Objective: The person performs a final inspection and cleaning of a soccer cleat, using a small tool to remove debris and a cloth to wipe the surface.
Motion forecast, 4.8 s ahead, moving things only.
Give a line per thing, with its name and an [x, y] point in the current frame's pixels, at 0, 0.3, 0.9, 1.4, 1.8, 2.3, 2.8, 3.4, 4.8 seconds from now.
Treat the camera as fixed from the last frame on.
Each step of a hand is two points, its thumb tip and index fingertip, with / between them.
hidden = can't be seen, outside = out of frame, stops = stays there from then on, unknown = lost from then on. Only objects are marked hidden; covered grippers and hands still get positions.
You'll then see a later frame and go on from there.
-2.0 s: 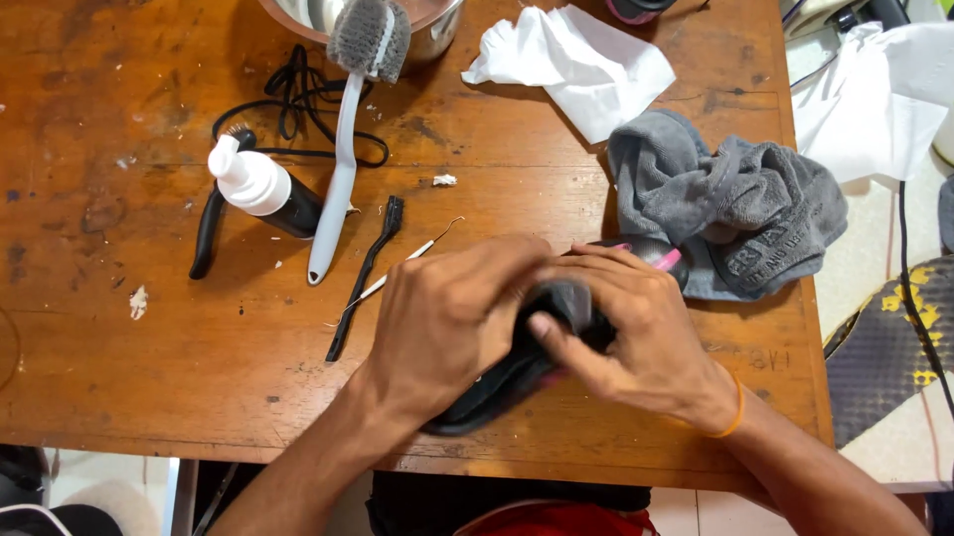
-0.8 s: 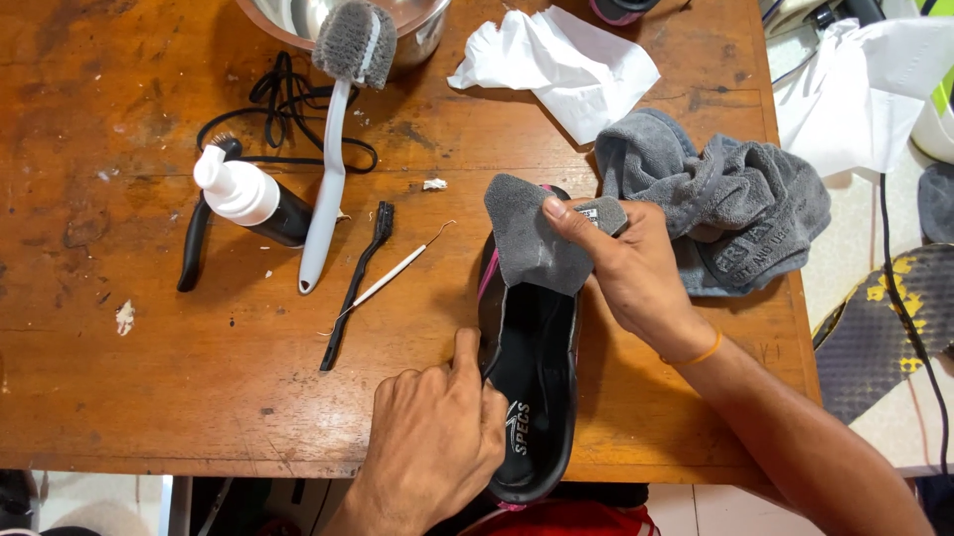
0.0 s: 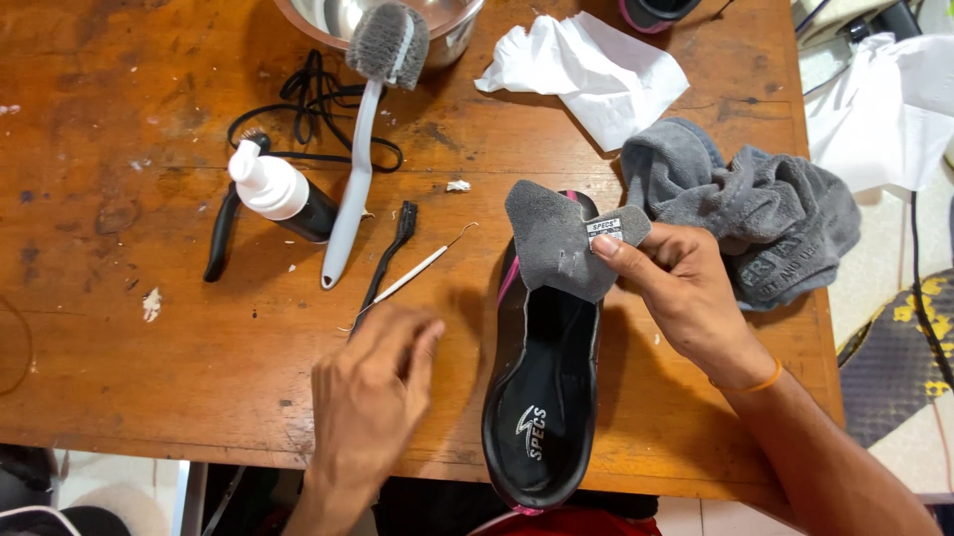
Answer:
black and pink soccer cleat: [546, 345] [544, 348] [552, 340] [557, 324] [555, 324] [558, 325] [559, 326] [560, 325] [559, 334]
white-handled metal pick: [410, 275] [428, 264] [517, 283] [509, 273] [512, 274] [513, 276] [515, 274] [508, 282] [434, 191]
left hand: [440, 331]/[436, 318] [448, 264]/[440, 246] [520, 276]/[538, 256] [505, 269]/[555, 252] [514, 273]/[556, 257] [520, 271]/[558, 259] [523, 270]/[557, 256] [507, 279]/[553, 259] [470, 186]/[455, 188]
right hand: [599, 241]/[613, 279] [641, 223]/[601, 247] [612, 237]/[604, 259] [605, 230]/[605, 244] [602, 232]/[603, 249] [603, 230]/[607, 248] [603, 232]/[604, 243] [604, 232]/[600, 240] [598, 241]/[597, 239]

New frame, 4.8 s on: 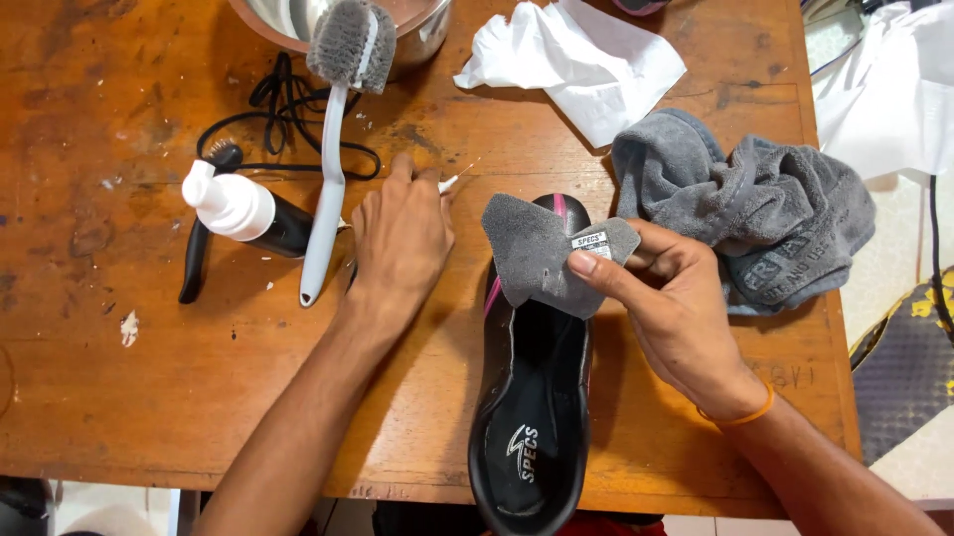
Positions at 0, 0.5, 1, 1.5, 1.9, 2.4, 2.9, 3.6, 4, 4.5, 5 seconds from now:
black and pink soccer cleat: [537, 362] [535, 360] [527, 359] [528, 363] [530, 359] [528, 361] [529, 371] [527, 372] [520, 376] [539, 372] [556, 366]
white-handled metal pick: [408, 203] [510, 300] [524, 302] [512, 282] [523, 278] [460, 234] [398, 223] [384, 218] [373, 218] [503, 365] [506, 339]
small white tissue wad: [446, 185] [556, 279] [561, 282] [547, 258] [555, 258] [493, 208] hidden hidden hidden [394, 272] [394, 272]
left hand: [445, 196]/[430, 198] [543, 293]/[545, 274] [515, 291]/[546, 273] [525, 275]/[543, 264] [540, 273]/[551, 264] [479, 221]/[487, 211] [420, 219]/[413, 210] [413, 188]/[425, 207] [417, 195]/[420, 206] [566, 391]/[559, 336] [549, 349]/[557, 331]
right hand: [576, 259]/[575, 256] [566, 260]/[567, 258] [563, 264]/[555, 261] [569, 258]/[558, 259] [575, 254]/[559, 251] [574, 256]/[558, 243] [574, 250]/[567, 236] [623, 217]/[598, 198] [629, 331]/[662, 274] [581, 372]/[589, 354] [618, 354]/[604, 348]

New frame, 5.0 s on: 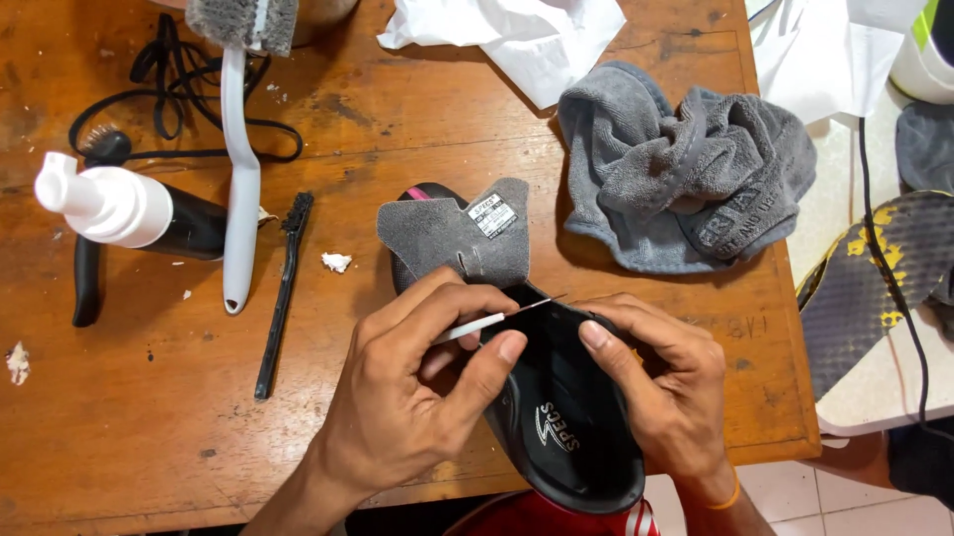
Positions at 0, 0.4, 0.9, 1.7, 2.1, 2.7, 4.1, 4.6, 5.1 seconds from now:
black and pink soccer cleat: [522, 350] [518, 350] [510, 354] [497, 337] [478, 335] [489, 333] [488, 339] [505, 344] [479, 337]
white-handled metal pick: [465, 329] [467, 337] [449, 355] [384, 390] [352, 341] [363, 336] [349, 325] stops
small white tissue wad: [337, 262] [337, 262] [337, 262] [337, 262] [337, 262] [337, 262] hidden [458, 425] [402, 340]
left hand: [513, 336]/[520, 314] [495, 337]/[522, 306] [490, 340]/[521, 321] [447, 363]/[438, 351] [395, 332]/[413, 324] [408, 323]/[432, 309] [322, 276]/[329, 260] [443, 418]/[449, 407] [398, 341]/[401, 337]
right hand: [585, 328]/[570, 323] [586, 345]/[567, 322] [583, 324]/[568, 327] [573, 350]/[573, 344] [542, 379]/[555, 367] [551, 386]/[574, 354] [530, 398]/[582, 329] [461, 372]/[432, 325] [415, 312]/[433, 318]

